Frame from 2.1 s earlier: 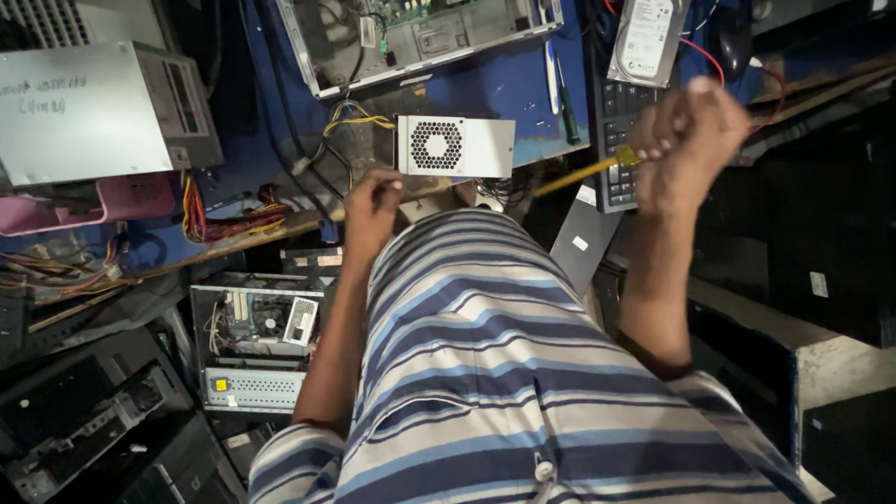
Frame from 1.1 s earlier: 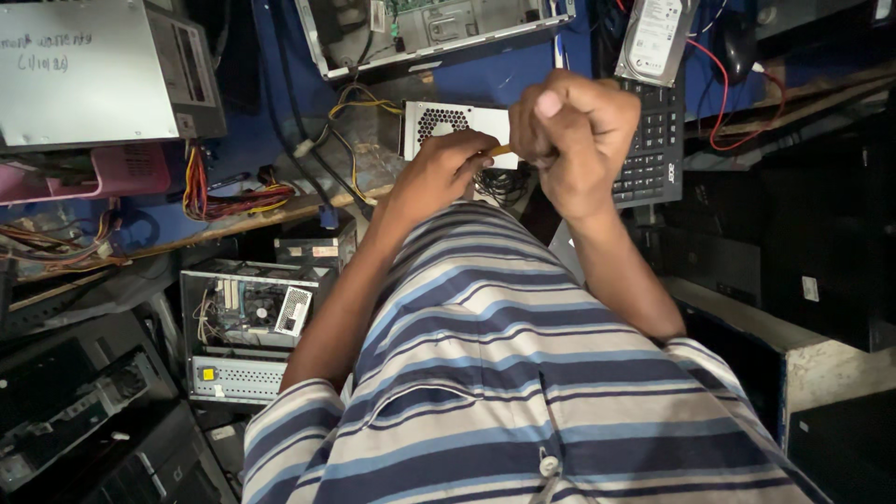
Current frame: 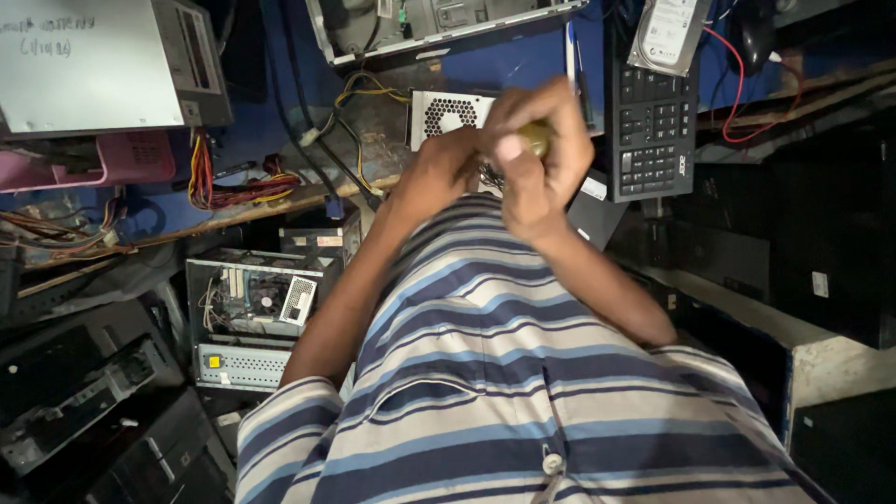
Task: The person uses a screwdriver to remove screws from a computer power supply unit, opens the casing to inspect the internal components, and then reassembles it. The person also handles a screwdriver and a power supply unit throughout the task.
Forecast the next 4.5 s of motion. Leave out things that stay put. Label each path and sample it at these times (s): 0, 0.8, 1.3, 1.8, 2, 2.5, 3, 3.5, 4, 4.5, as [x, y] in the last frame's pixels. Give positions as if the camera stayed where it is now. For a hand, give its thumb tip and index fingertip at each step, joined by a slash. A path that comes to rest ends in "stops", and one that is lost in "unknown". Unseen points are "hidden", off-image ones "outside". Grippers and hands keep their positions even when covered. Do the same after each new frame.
yellow screwdriver: [528, 141] [512, 157] [506, 129] [480, 135] [480, 169] [471, 175] [468, 151] [477, 148] [464, 140] [455, 123]
small silver power supply with honeycomb fan grille: [462, 122] [464, 121] [440, 123] [431, 128] [435, 126] [438, 126] [435, 123] stops
left hand: [477, 162]/[483, 148] [476, 179]/[477, 109] [443, 163]/[426, 91] [464, 168]/[466, 146] [456, 169]/[459, 145] [459, 176]/[460, 153] [463, 170]/[466, 150] [464, 175]/[471, 155] [459, 173]/[465, 154] [457, 158]/[470, 139]
right hand: [501, 143]/[507, 135] [525, 178]/[534, 189] [498, 151]/[495, 157] [441, 147]/[468, 160] [434, 160]/[454, 177] [427, 174]/[450, 182] [433, 166]/[445, 155] [448, 151]/[453, 178] [464, 145]/[450, 142] [461, 129]/[452, 156]

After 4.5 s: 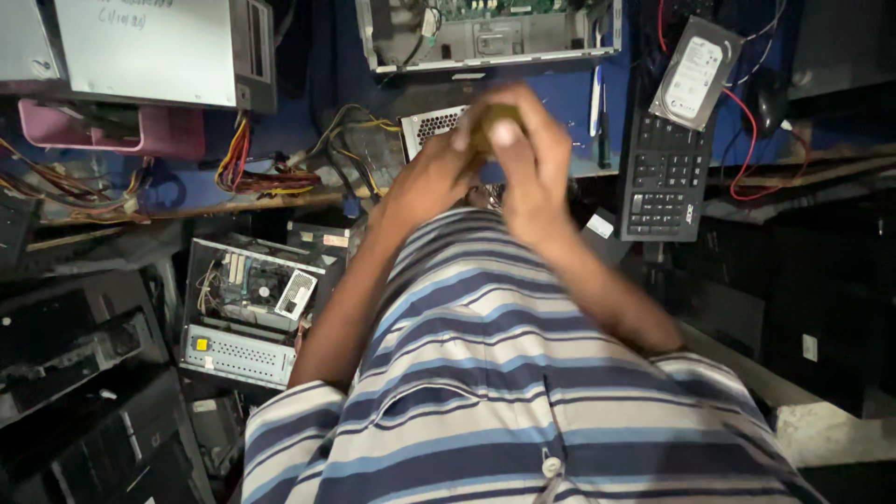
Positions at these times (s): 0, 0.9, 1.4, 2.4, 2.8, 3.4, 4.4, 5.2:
yellow screwdriver: [490, 129] [497, 174] [507, 182] [502, 153] [509, 152] [491, 131] [485, 131] [499, 118]
left hand: [476, 168]/[491, 152] [482, 179]/[489, 157] [487, 188]/[498, 160] [478, 174]/[489, 159] stops
right hand: [498, 134]/[480, 161] [483, 152]/[486, 185] [493, 193]/[501, 203] [487, 132]/[493, 169] [501, 139]/[480, 168] [495, 120]/[499, 153] [487, 116]/[484, 158] [479, 130]/[471, 125]

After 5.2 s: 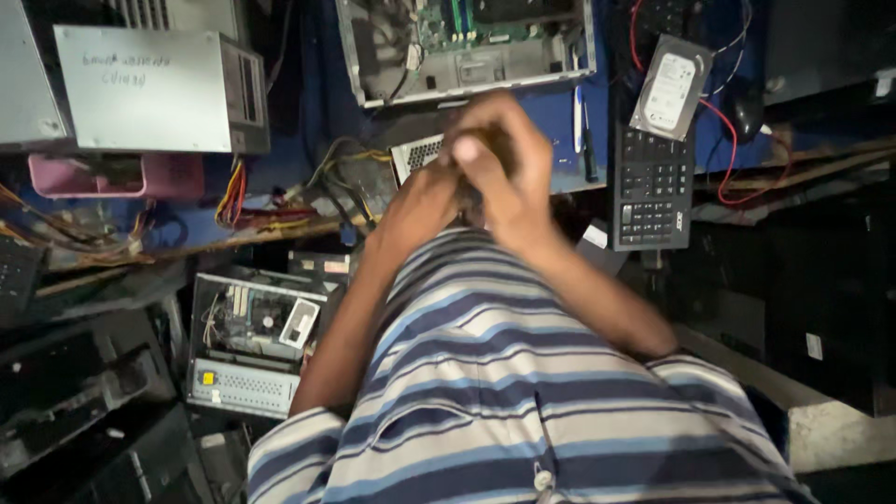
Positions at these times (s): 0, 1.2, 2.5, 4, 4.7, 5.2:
yellow screwdriver: [483, 146] [491, 172] [471, 127] [481, 160] [480, 155] [494, 143]
left hand: [465, 193]/[471, 183] [465, 190]/[476, 165] [469, 173]/[464, 166] [465, 187]/[474, 177] [468, 193]/[466, 177] [469, 187]/[474, 170]
right hand: [464, 158]/[457, 153] [471, 172]/[473, 170] [436, 132]/[449, 130] [473, 165]/[476, 179] [459, 161]/[470, 154] [454, 156]/[467, 152]

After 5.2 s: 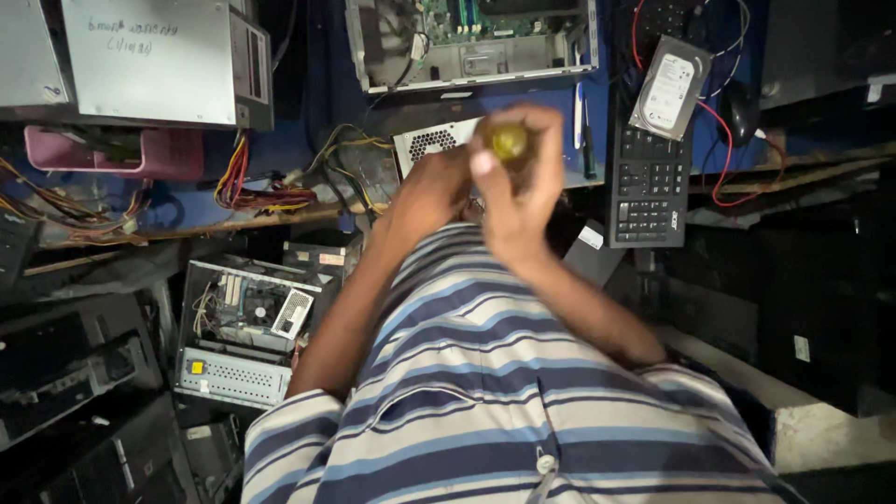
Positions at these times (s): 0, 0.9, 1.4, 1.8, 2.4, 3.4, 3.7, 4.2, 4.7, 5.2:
yellow screwdriver: [505, 143] [511, 119] [501, 124] [500, 137] [577, 150] [508, 154] [503, 153] [511, 115] [495, 126] [503, 133]
left hand: [474, 187]/[479, 171] [481, 165]/[479, 150] [474, 175]/[474, 165] [459, 186]/[463, 171] [452, 181]/[456, 168] [478, 173]/[477, 158] [476, 174]/[477, 162] [471, 171]/[471, 158] stops
right hand: [466, 153]/[478, 151] [491, 109]/[505, 108] [476, 127]/[469, 137] [504, 132]/[502, 154] [664, 117]/[635, 146] [545, 110]/[539, 140] [529, 110]/[525, 139] [494, 109]/[499, 109] [489, 143]/[506, 103] [485, 148]/[529, 109]

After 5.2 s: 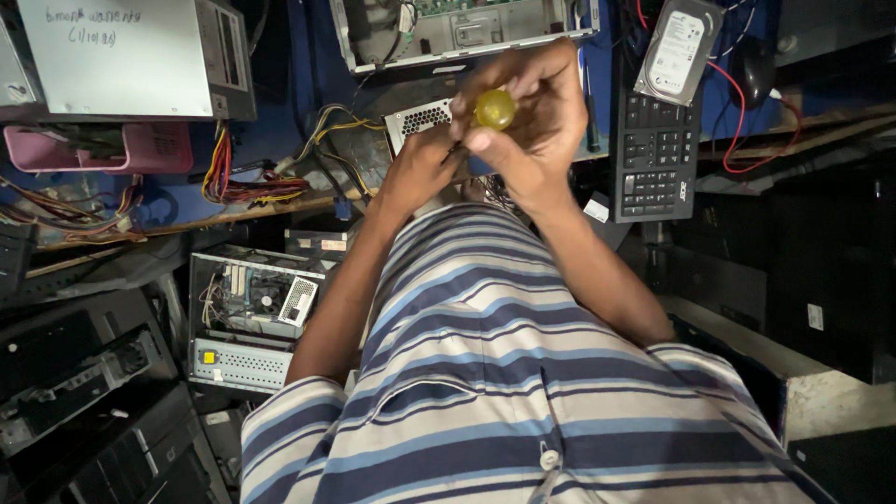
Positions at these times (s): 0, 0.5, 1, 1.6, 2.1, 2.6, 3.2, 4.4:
yellow screwdriver: [490, 112] [504, 131] [500, 142] [531, 153] [627, 191] [527, 198] [542, 170] [455, 186]
left hand: [466, 153]/[464, 136] [473, 164]/[468, 149] [460, 169]/[462, 146] [445, 162]/[453, 146] [452, 159]/[451, 143] [493, 186]/[489, 188] [520, 221]/[521, 198] [454, 209]/[456, 190]
right hand: [471, 130]/[518, 85] [500, 126]/[472, 121] [472, 142]/[486, 151] [603, 155]/[571, 165] [716, 160]/[691, 165] [506, 194]/[504, 179] [516, 158]/[514, 156] [468, 181]/[454, 180]

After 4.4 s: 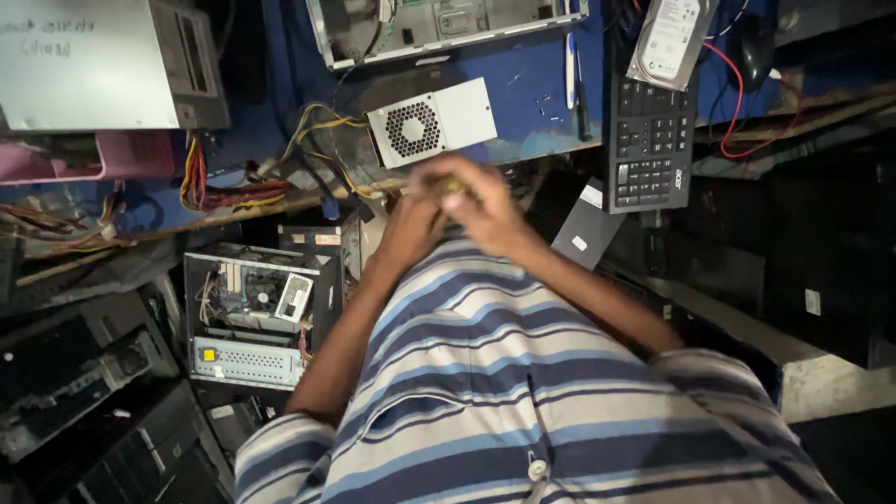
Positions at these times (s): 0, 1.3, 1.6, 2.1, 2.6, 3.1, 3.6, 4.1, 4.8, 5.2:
yellow screwdriver: [448, 186] [379, 87] [377, 90] [370, 83] [344, 80] [354, 89] [323, 98] [337, 73] [331, 76] [336, 81]
small silver power supply with honeycomb fan grille: [431, 123] [428, 132] [428, 131] [426, 133] [424, 136] [458, 119] [445, 118] [449, 120] [426, 126] [453, 121]
left hand: [449, 205]/[451, 186] [400, 96]/[390, 88] [401, 101]/[392, 94] [397, 102]/[388, 98] [393, 112]/[390, 100] [398, 124]/[398, 108] [380, 105]/[386, 84] [387, 105]/[381, 81] [389, 102]/[382, 83] [402, 112]/[395, 88]
right hand: [461, 181]/[447, 179] [338, 8]/[358, 58] [326, 11]/[348, 63] [318, 14]/[345, 65] [277, 55]/[314, 88] [306, 82]/[318, 87] [273, 84]/[301, 97] [307, 72]/[317, 76] [291, 59]/[335, 83] [302, 55]/[319, 85]

